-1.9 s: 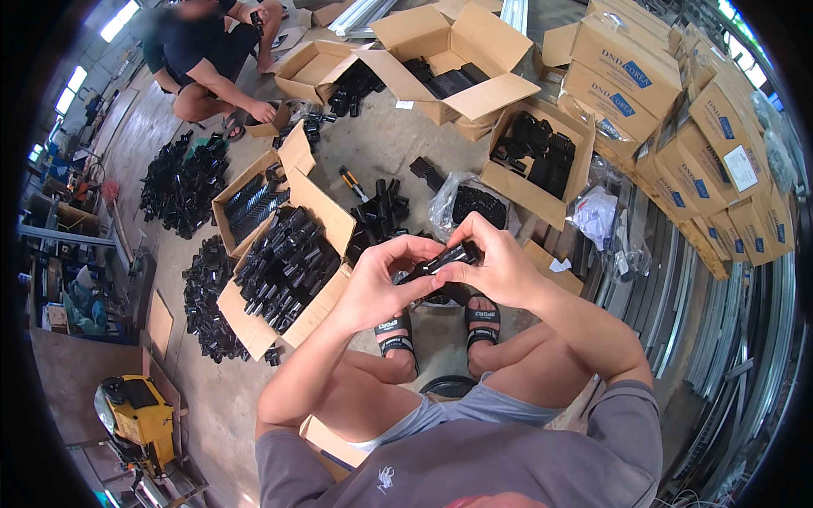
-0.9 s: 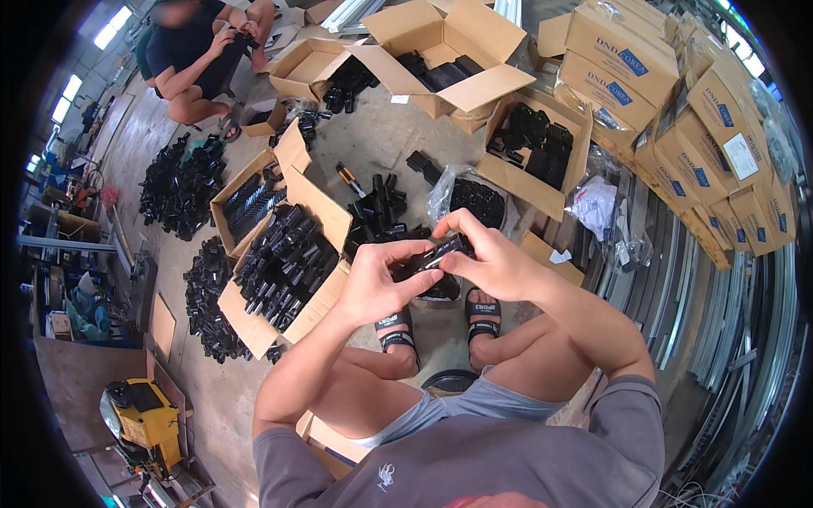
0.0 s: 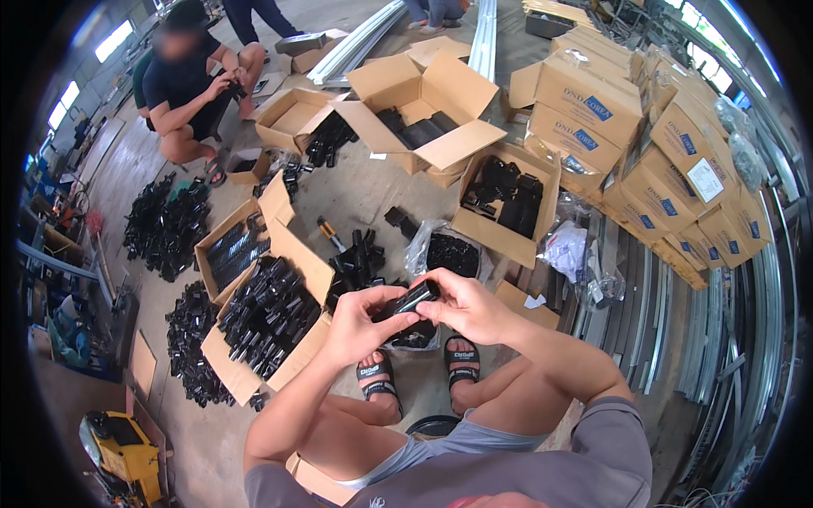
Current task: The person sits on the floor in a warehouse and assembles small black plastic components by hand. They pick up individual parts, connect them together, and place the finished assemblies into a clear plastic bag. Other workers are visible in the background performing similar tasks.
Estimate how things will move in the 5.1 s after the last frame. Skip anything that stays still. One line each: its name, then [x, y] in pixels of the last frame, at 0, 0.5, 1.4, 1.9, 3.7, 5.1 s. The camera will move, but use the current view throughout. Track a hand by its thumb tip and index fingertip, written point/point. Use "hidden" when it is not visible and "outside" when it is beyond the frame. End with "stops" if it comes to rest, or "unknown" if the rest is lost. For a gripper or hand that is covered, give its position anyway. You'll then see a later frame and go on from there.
black hinged pipe joint assembly: [409, 301] [381, 293] [373, 291] [378, 293] [381, 302] [330, 264]
left hand: [412, 318]/[409, 296] [384, 310]/[378, 287] [374, 309]/[368, 280] [379, 308]/[375, 281] [392, 318]/[382, 294] [321, 271]/[319, 262]
right hand: [421, 306]/[416, 290] [443, 275]/[440, 274] [446, 277]/[450, 269] [442, 273]/[444, 269] [399, 301]/[393, 285] [411, 342]/[410, 336]

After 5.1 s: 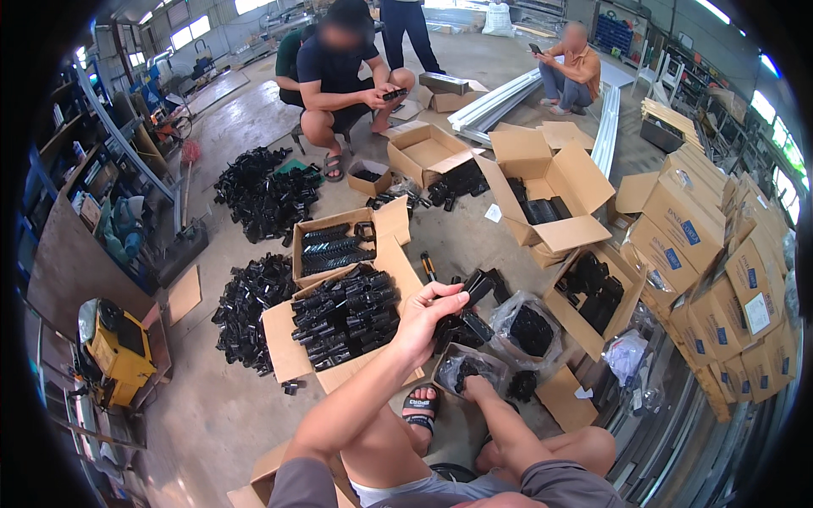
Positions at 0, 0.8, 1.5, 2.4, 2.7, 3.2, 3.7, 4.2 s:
black hinged pipe joint assembly: [473, 295] [480, 306] [505, 307] stops
left hand: [464, 297]/[463, 289] [465, 299]/[465, 291] [492, 315]/[488, 301] [493, 317]/[488, 302] [493, 318]/[486, 302] [496, 319]/[490, 304] stops
right hand: [466, 392]/[467, 387] [495, 350]/[490, 342] [509, 323]/[510, 316] stops

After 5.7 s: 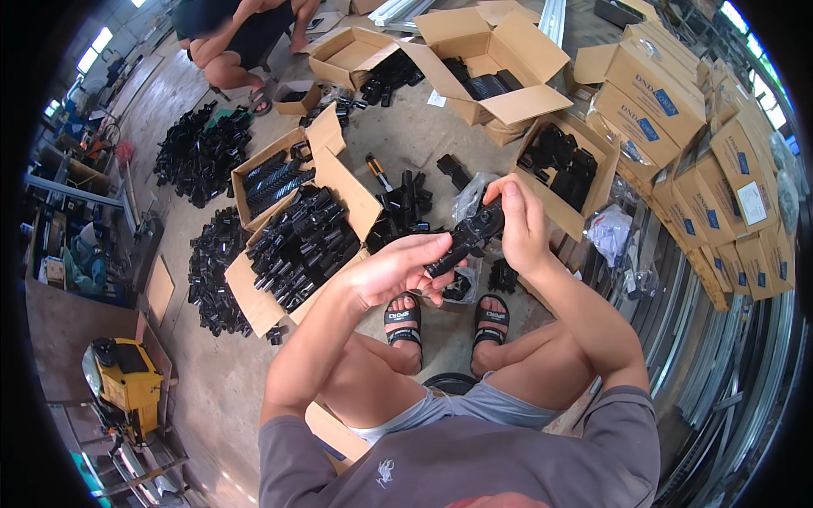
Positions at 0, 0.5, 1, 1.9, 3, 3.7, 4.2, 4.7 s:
black hinged pipe joint assembly: [466, 239] [458, 216] [439, 210] [427, 214] [415, 215] [402, 208] [399, 208] [460, 226]
left hand: [453, 242]/[464, 263] [450, 236]/[436, 205] [412, 204]/[406, 175] [402, 205]/[381, 164] [405, 213]/[393, 179] [388, 190]/[380, 167] [389, 192]/[385, 167] [439, 210]/[435, 180]
right hand: [510, 184]/[490, 199] [509, 179]/[490, 195] [467, 217]/[462, 209] [449, 237]/[452, 214] [505, 223]/[508, 223] [512, 227]/[508, 226] [505, 211]/[502, 209] [475, 207]/[484, 204]

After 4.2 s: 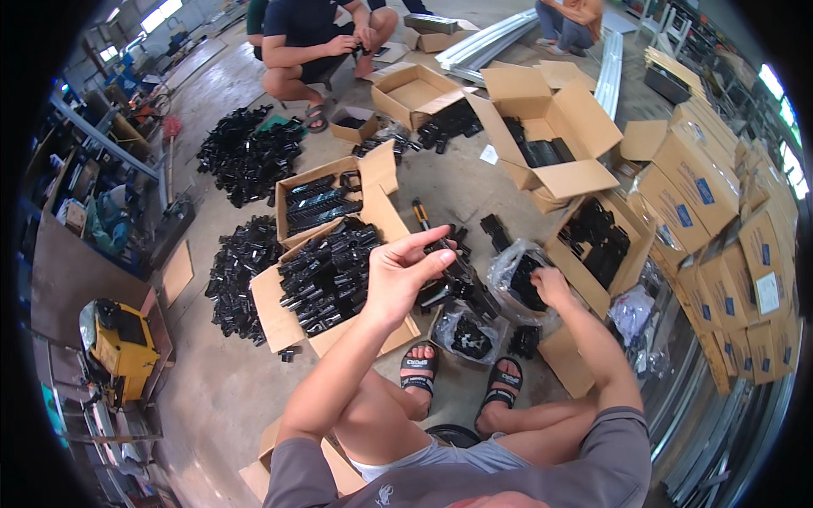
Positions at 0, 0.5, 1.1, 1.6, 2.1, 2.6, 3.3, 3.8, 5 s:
black hinged pipe joint assembly: [455, 272] [510, 301] [505, 308] [501, 309] [488, 308] [505, 303] [478, 300] [451, 267] [490, 285]
left hand: [449, 254]/[448, 228] [495, 283]/[495, 252] [500, 284]/[498, 254] [508, 284]/[504, 258] [500, 274]/[490, 253] [494, 276]/[501, 276] [470, 267]/[483, 282] [441, 245]/[446, 250] [480, 267]/[476, 262]
right hand: [538, 279]/[535, 277] [529, 286]/[537, 284] [520, 296]/[525, 286] [524, 291]/[525, 283] [498, 296]/[504, 284] [518, 286]/[506, 280] [509, 269]/[512, 266] [470, 347]/[468, 344] [508, 279]/[505, 269]

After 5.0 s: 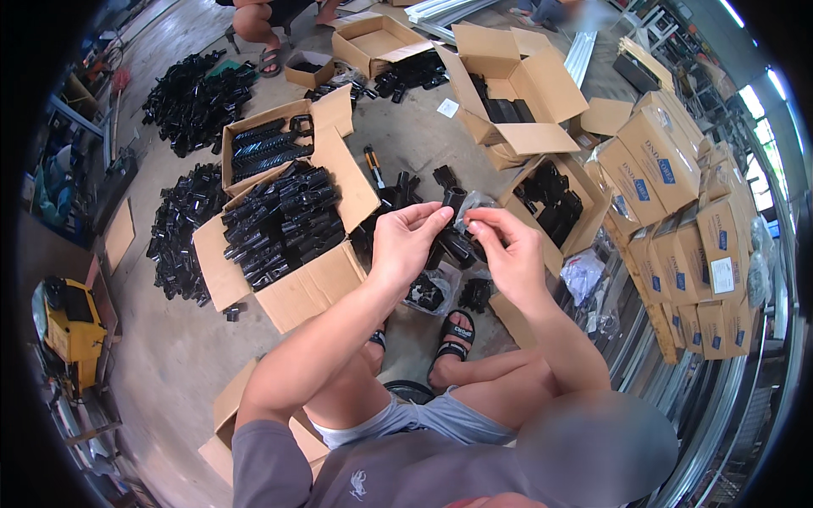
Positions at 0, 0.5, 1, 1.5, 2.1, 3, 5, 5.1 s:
black hinged pipe joint assembly: [456, 229] [468, 242] [465, 242] [459, 235] [467, 235] [462, 228] [436, 244] [436, 243]
left hand: [447, 209]/[440, 205] [461, 222]/[448, 217] [462, 223]/[451, 217] [461, 221]/[449, 216] [468, 218]/[455, 215] [460, 214]/[450, 210] [427, 215]/[425, 214] [427, 215]/[424, 214]
right hand: [476, 224]/[473, 213] [470, 236]/[472, 233] [468, 237]/[475, 232] [473, 231]/[479, 228] [480, 227]/[483, 227] [474, 223]/[484, 218] [590, 211]/[605, 196] [590, 211]/[605, 197]

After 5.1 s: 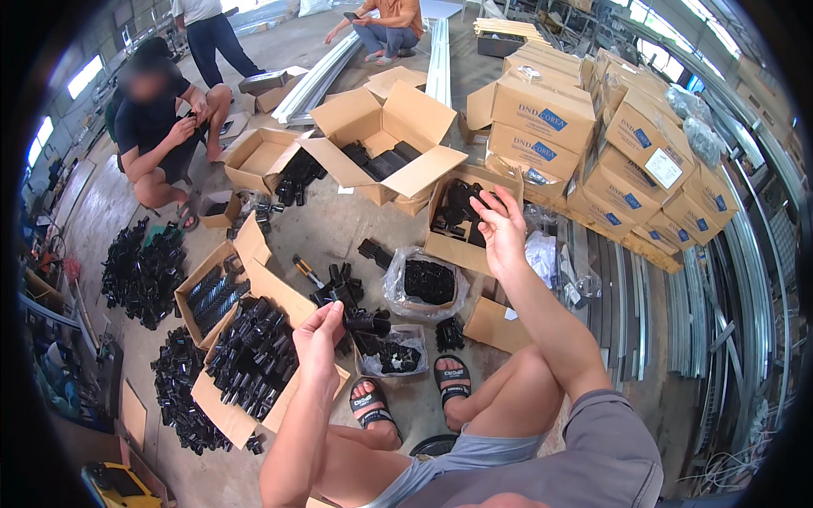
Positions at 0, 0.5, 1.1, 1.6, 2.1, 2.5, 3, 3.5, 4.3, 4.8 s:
right hand: [486, 212]/[496, 189] [489, 205]/[498, 189] [487, 206]/[494, 191] [495, 202]/[489, 196] [490, 203]/[485, 196] [490, 203]/[485, 196] [423, 245]/[439, 242] [410, 261]/[425, 261] [414, 257]/[431, 258] [415, 257]/[432, 257]

